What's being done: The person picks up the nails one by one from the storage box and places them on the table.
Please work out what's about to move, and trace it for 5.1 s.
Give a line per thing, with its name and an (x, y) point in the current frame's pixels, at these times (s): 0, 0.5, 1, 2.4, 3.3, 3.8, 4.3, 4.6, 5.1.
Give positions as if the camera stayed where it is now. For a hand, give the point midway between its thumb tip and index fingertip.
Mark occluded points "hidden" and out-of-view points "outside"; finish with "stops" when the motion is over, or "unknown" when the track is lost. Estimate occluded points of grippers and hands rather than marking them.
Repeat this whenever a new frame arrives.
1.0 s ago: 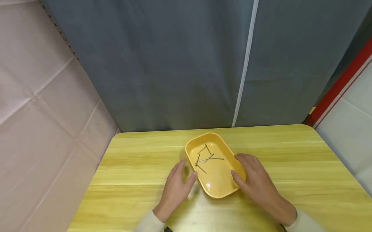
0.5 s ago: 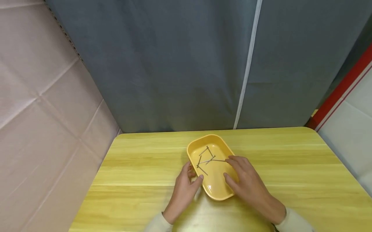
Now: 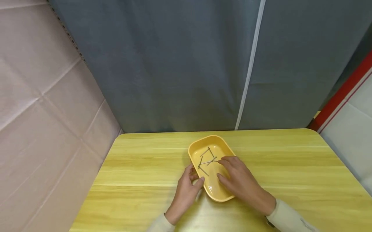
metal nail: (204, 171) (204, 171) (204, 171) (203, 170) (214, 169) (219, 171) (227, 177) (232, 181) (246, 185)
right hand: (220, 170) (214, 170) (210, 172) (212, 170) (222, 170) (229, 175) (237, 182) (242, 186) (256, 192)

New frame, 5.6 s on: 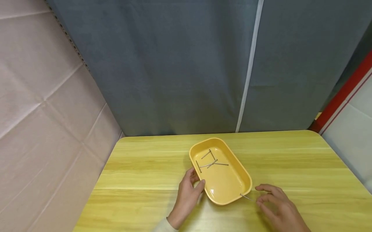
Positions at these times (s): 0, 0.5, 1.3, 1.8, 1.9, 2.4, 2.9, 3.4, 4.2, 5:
metal nail: (248, 198) (246, 208) (247, 210) stops
right hand: (257, 207) (254, 217) (255, 217) (255, 216) (255, 215) (256, 216) (257, 201) (251, 188) (238, 176) (231, 171)

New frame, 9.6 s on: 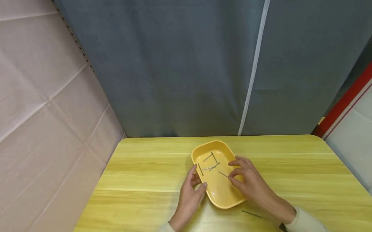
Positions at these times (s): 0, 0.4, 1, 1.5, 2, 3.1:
metal nail: (224, 175) (228, 182) (232, 196) (234, 209) (236, 219) (240, 223)
right hand: (231, 182) (235, 189) (238, 206) (240, 219) (240, 227) (249, 229)

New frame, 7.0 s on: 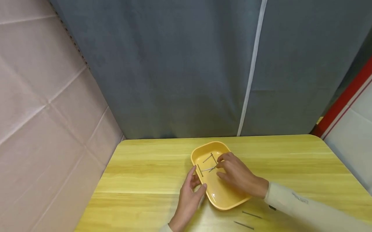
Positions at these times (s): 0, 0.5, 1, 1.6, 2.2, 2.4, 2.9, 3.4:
metal nail: (208, 169) (208, 169) (208, 169) (207, 169) (211, 169) (212, 169) (212, 173) (215, 178)
right hand: (218, 172) (215, 169) (215, 169) (215, 168) (218, 171) (219, 171) (220, 176) (225, 182)

